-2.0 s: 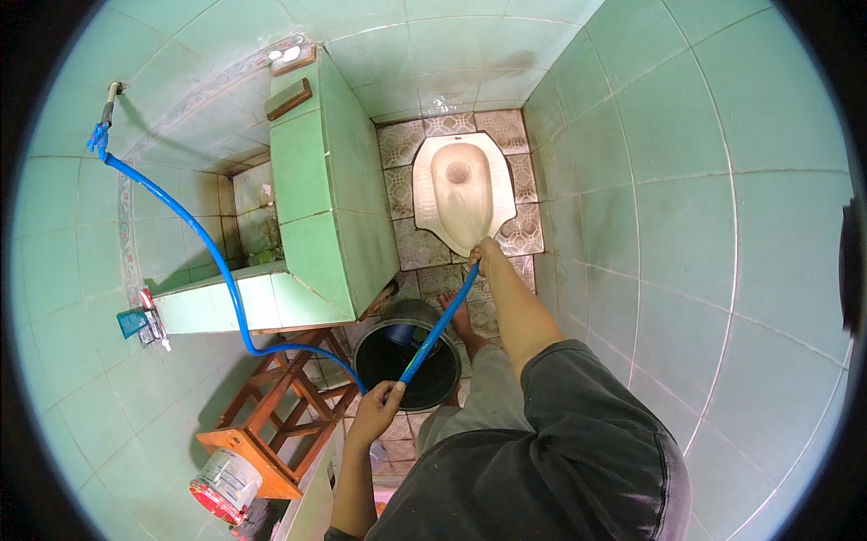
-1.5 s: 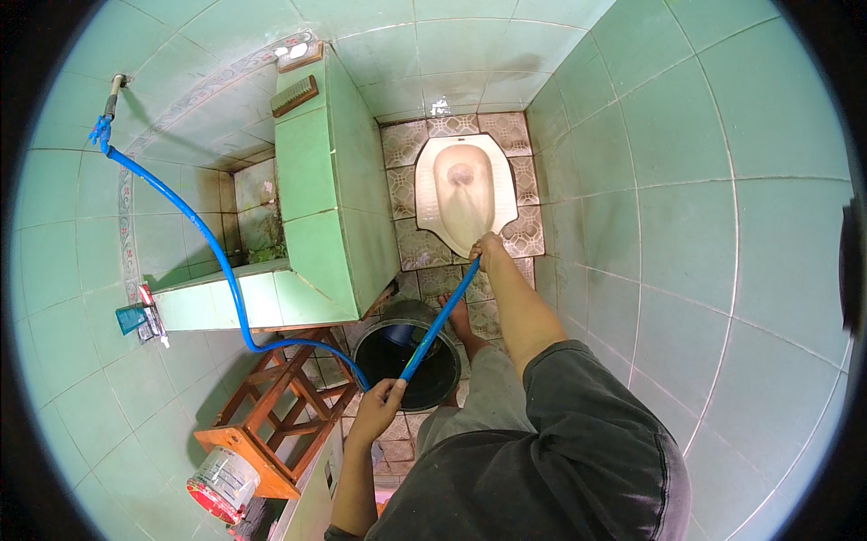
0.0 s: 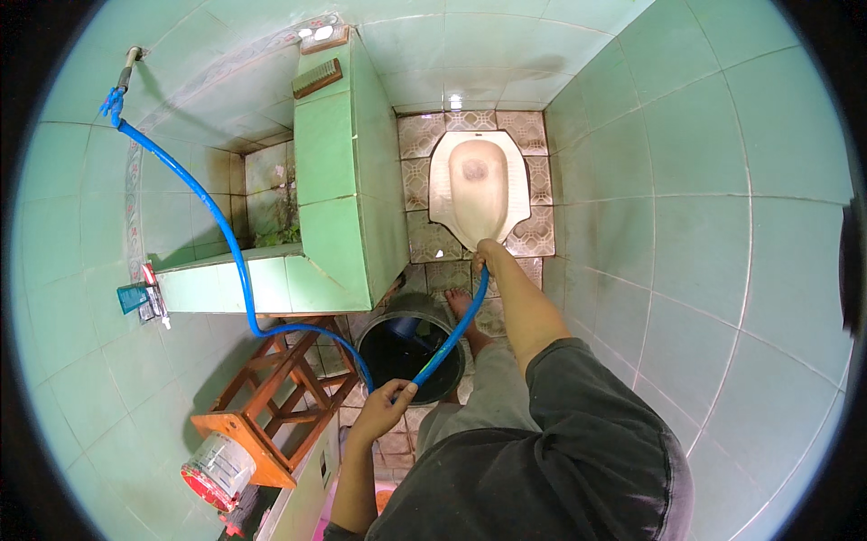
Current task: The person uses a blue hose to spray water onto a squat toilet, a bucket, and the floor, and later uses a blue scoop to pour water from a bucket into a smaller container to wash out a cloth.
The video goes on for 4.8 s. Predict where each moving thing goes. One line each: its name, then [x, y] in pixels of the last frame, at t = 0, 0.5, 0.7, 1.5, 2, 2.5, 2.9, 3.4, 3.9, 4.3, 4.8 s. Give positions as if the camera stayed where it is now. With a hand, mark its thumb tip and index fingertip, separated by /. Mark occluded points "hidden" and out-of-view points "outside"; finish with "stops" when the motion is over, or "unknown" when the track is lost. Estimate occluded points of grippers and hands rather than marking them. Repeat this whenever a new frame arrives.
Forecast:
blue hose: [298, 327] [297, 336] [296, 335] [297, 334] [299, 339] [303, 362] [307, 330] [300, 336] [295, 334] [300, 334] [302, 345]
blue plastic water scoop: [405, 326] [405, 326] [405, 326] [405, 326] [405, 326] [405, 326] [400, 320] [395, 329] [444, 371] [440, 371] [438, 345]
left hand: [415, 387]/[411, 389] [412, 376]/[411, 383] [410, 375]/[411, 381] [412, 375]/[414, 383] [373, 389]/[387, 391] [371, 401]/[378, 398] [383, 403]/[386, 396] [398, 382]/[392, 386] [408, 335]/[416, 349] [428, 337]/[433, 328] [440, 370]/[423, 337]
right hand: [477, 249]/[479, 251] [495, 226]/[493, 230] [495, 226]/[494, 229] [478, 190]/[469, 200] [460, 278]/[457, 285] [426, 367]/[436, 356] [412, 351]/[421, 335] [398, 350]/[402, 353] [442, 401]/[448, 395] [441, 402]/[454, 382] [420, 387]/[434, 368]

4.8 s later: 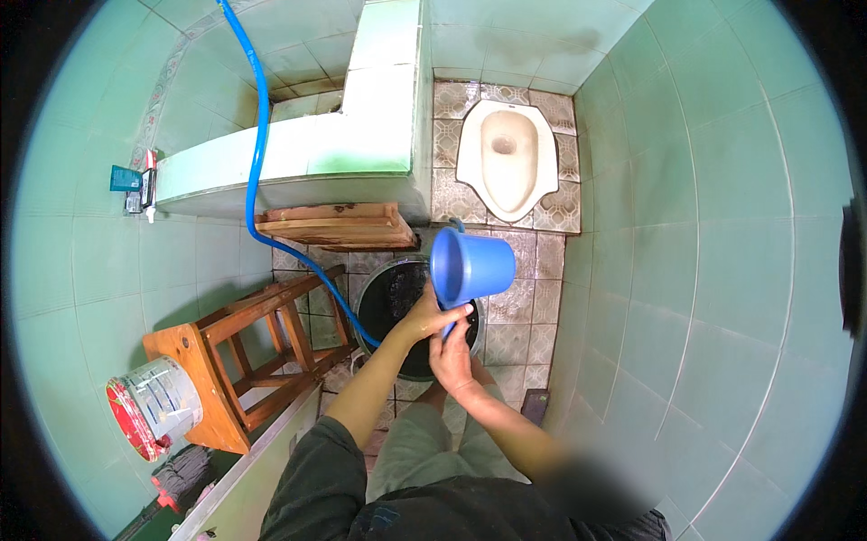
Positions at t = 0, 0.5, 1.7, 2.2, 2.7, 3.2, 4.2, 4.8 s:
blue hose: [301, 256] [313, 245] [295, 239] [283, 228] [294, 216] [290, 217] [276, 213] [280, 211]
blue plastic water scoop: [471, 268] [470, 275] [464, 230] [466, 194] [472, 205] [463, 224] [443, 217] [431, 219]
large black bucket: [417, 318] [423, 320] [548, 265] [550, 234] [555, 251] [557, 260] [568, 223] [537, 227]
left hand: [467, 308]/[448, 274] [440, 317]/[419, 272] [438, 277]/[419, 233] [439, 242]/[428, 200] [427, 256]/[422, 206] [426, 275]/[418, 220] [410, 275]/[408, 225] [378, 281]/[392, 246]
right hand: [437, 333]/[457, 312] [469, 332]/[492, 314] [576, 303]/[581, 312] [591, 254]/[586, 270] [573, 217]/[574, 222] [571, 202]/[566, 210] [545, 144]/[555, 147] [572, 268]/[573, 280]

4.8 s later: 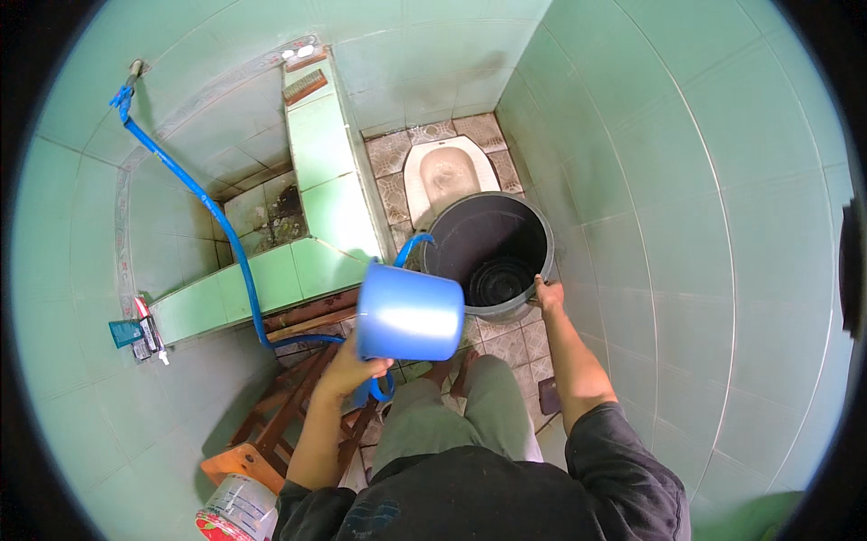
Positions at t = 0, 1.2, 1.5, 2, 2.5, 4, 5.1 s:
blue hose: [287, 341] [339, 379] [348, 387] [342, 380] [334, 373] [282, 356] [279, 357]
blue plastic water scoop: [409, 314] [454, 372] [461, 373] [463, 360] [465, 312] [407, 321] [412, 293]
large black bucket: [488, 256] [503, 313] [498, 313] [499, 311] [501, 306] [516, 288] [495, 287]
left hand: [386, 367]/[383, 335] [423, 414]/[426, 406] [437, 408]/[439, 398] [437, 403]/[439, 396] [448, 367]/[445, 356] [382, 371]/[383, 363] [396, 346]/[395, 336]
right hand: [529, 278]/[533, 286] [543, 346]/[549, 351] [539, 346]/[546, 350] [535, 337]/[541, 342] [533, 332]/[541, 337] [547, 310]/[555, 319] [529, 308]/[538, 316]

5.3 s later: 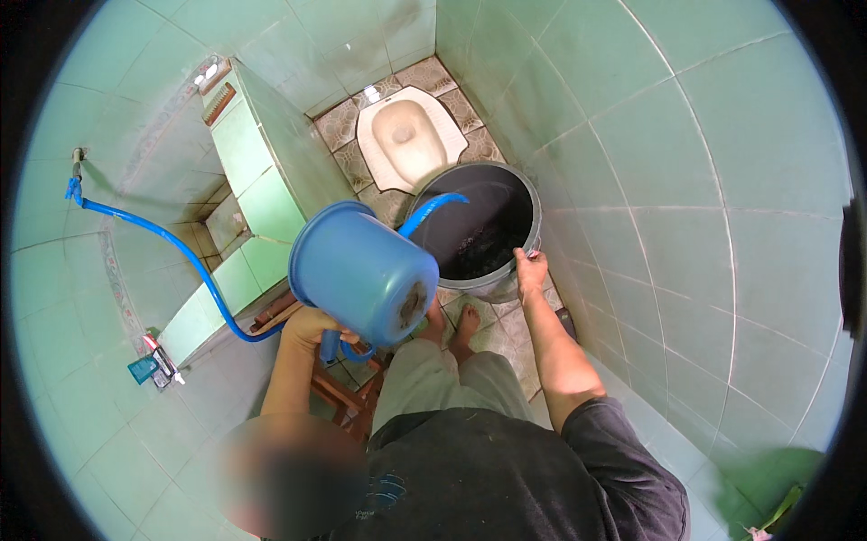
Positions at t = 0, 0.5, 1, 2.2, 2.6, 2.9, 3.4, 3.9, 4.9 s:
blue hose: [249, 338] [256, 344] [254, 343] [238, 344] [235, 344] [233, 347] [229, 353] [228, 355] [267, 389]
blue plastic water scoop: [363, 273] [392, 304] [371, 307] [334, 269] [332, 279] [321, 283] [299, 293] [288, 324] [355, 379]
large black bucket: [474, 230] [467, 236] [470, 236] [454, 212] [454, 198] [456, 198] [450, 205] [429, 231] [400, 405]
left hand: [344, 320]/[352, 308] [360, 345]/[369, 305] [354, 354]/[355, 343] [332, 322]/[329, 315] [328, 332]/[326, 323] [321, 335]/[320, 326] [311, 347]/[308, 335] [307, 375]/[305, 365] [358, 432]/[344, 408]
right hand: [513, 248]/[524, 254] [509, 239]/[519, 256] [514, 237]/[520, 252] [491, 162]/[494, 170] [477, 131]/[482, 140] [469, 130]/[476, 142] [471, 129]/[483, 139] [511, 238]/[516, 248] [447, 325]/[459, 312]

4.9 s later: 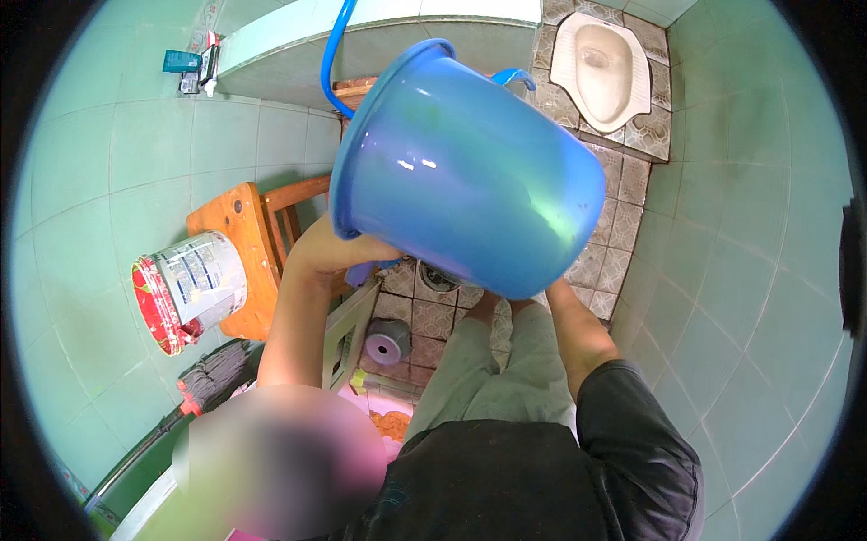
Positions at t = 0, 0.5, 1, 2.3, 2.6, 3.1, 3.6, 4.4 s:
blue hose: [329, 92] [387, 98] [386, 110] [361, 98] [367, 93] [356, 99] [344, 81] [345, 29]
blue plastic water scoop: [463, 173] [546, 241] [615, 297] [603, 97] [627, 96] [633, 112] outside outside
large black bucket: [440, 275] [454, 203] stops
left hand: [399, 249]/[404, 206] [486, 287]/[484, 203] [539, 331]/[563, 234] [602, 125]/[586, 125] [632, 122]/[628, 133] [632, 141]/[617, 153] [489, 27]/[473, 55] outside/[400, 28]
right hand: [531, 240]/[548, 240] [528, 193]/[526, 198] [653, 137]/[635, 122] [648, 171]/[626, 189] [632, 198]/[612, 215] [679, 190]/[659, 192] [639, 96]/[620, 107] outside

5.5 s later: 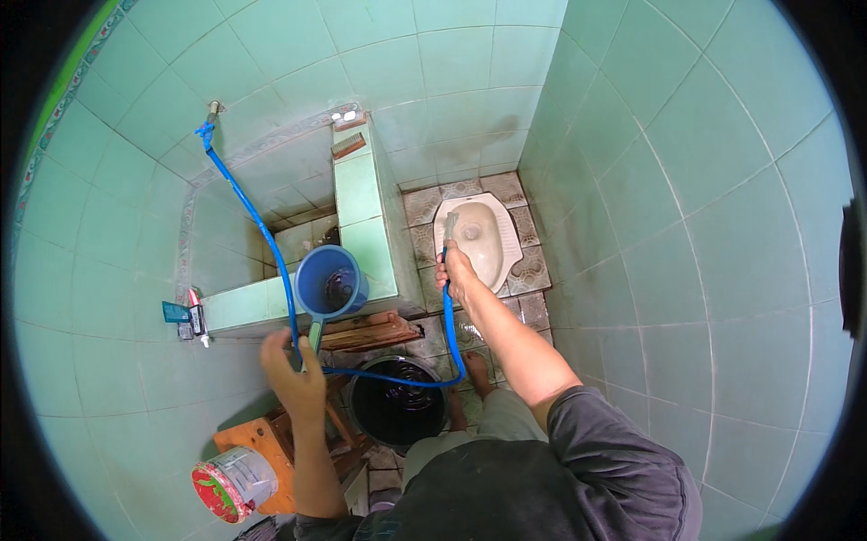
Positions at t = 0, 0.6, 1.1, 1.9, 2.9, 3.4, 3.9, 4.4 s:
blue hose: [294, 325] [293, 331] [291, 328] [289, 328] [280, 287] [275, 282] [271, 286] [273, 290]
left hand: [310, 342]/[290, 332] [406, 325]/[403, 321] [409, 281]/[399, 267] stops
right hand: [445, 243]/[439, 257] [447, 248]/[433, 264] [458, 234]/[442, 247] [465, 231]/[451, 241] [491, 240]/[477, 245] [499, 255]/[487, 259] [500, 282]/[486, 283] [471, 294]/[467, 298]

